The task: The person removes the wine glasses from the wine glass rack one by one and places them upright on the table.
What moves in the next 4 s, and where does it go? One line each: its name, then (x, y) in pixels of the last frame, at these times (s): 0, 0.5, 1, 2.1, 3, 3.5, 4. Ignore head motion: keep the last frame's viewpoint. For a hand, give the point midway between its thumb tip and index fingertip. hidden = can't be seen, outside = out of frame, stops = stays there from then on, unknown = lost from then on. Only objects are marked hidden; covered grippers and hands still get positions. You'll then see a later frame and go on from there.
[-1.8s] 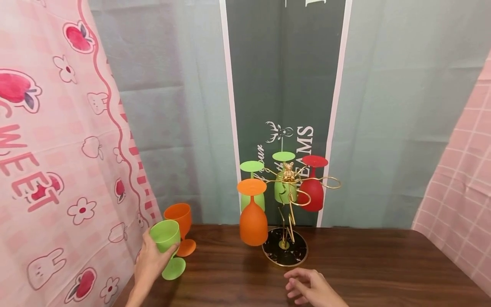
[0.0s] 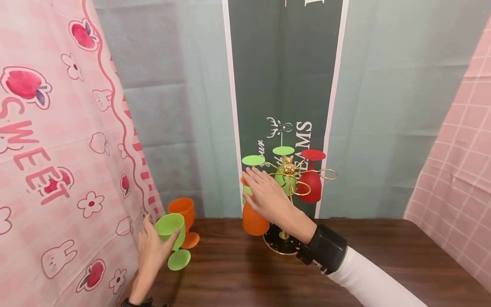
left hand: (165, 225) (202, 234) (220, 252) (229, 261) (232, 266) stops

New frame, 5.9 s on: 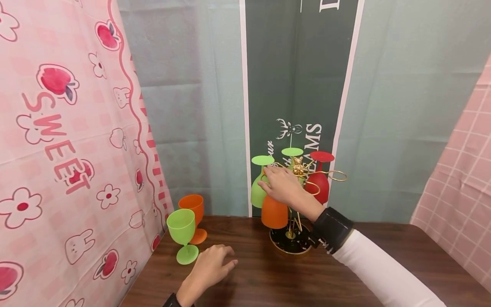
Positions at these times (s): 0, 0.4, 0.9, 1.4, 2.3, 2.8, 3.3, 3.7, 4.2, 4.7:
orange plastic wine glass: (274, 208) (271, 207) (270, 206) (265, 211) (270, 214) (270, 213) (270, 214) (274, 227) (270, 233) (268, 242)
left hand: (241, 265) (241, 266) (241, 266) (240, 265) (241, 267) (243, 268) (244, 266) (243, 265) (248, 260) (263, 250)
right hand: (267, 176) (265, 177) (261, 176) (254, 185) (263, 191) (266, 195) (271, 199) (289, 205) (306, 210) (295, 228)

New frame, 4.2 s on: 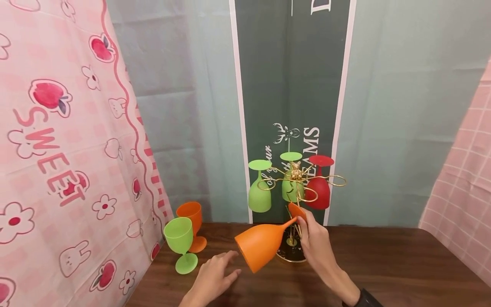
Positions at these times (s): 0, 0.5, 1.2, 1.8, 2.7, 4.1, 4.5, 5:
orange plastic wine glass: (265, 241) (263, 250) (259, 259) (250, 258) (216, 241) (208, 240) (205, 237) (201, 237)
left hand: (245, 268) (258, 259) (257, 260) (255, 258) (218, 236) (208, 237) (204, 237) (200, 237)
right hand: (302, 217) (292, 235) (278, 259) (267, 269) (269, 278) (271, 285) (271, 286) (273, 283)

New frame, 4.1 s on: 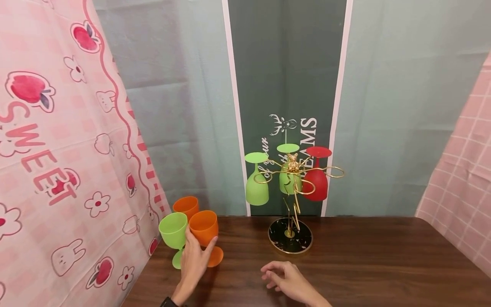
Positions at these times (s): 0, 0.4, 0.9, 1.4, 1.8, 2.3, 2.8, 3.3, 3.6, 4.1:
left hand: (205, 232) (201, 232) (198, 232) (193, 228) (198, 224) (236, 249) (240, 264) (242, 266) (243, 267) (245, 271)
right hand: (269, 278) (269, 279) (271, 276) (272, 276) (273, 277) (285, 261) (319, 238) (374, 165) (330, 133) (294, 157)

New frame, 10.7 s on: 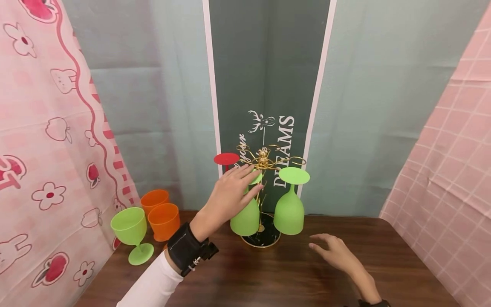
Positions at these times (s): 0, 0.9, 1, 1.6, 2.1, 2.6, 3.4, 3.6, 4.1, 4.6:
green plastic wine glass: (246, 211) (255, 212) (255, 213) (248, 215) (240, 213) (244, 208) (252, 207) (255, 208) (258, 209) (253, 213)
left hand: (267, 181) (270, 183) (271, 183) (267, 183) (262, 182) (260, 178) (266, 173) (265, 171) (261, 170) (253, 174)
right hand: (316, 245) (312, 250) (312, 249) (312, 249) (312, 251) (314, 250) (315, 257) stops

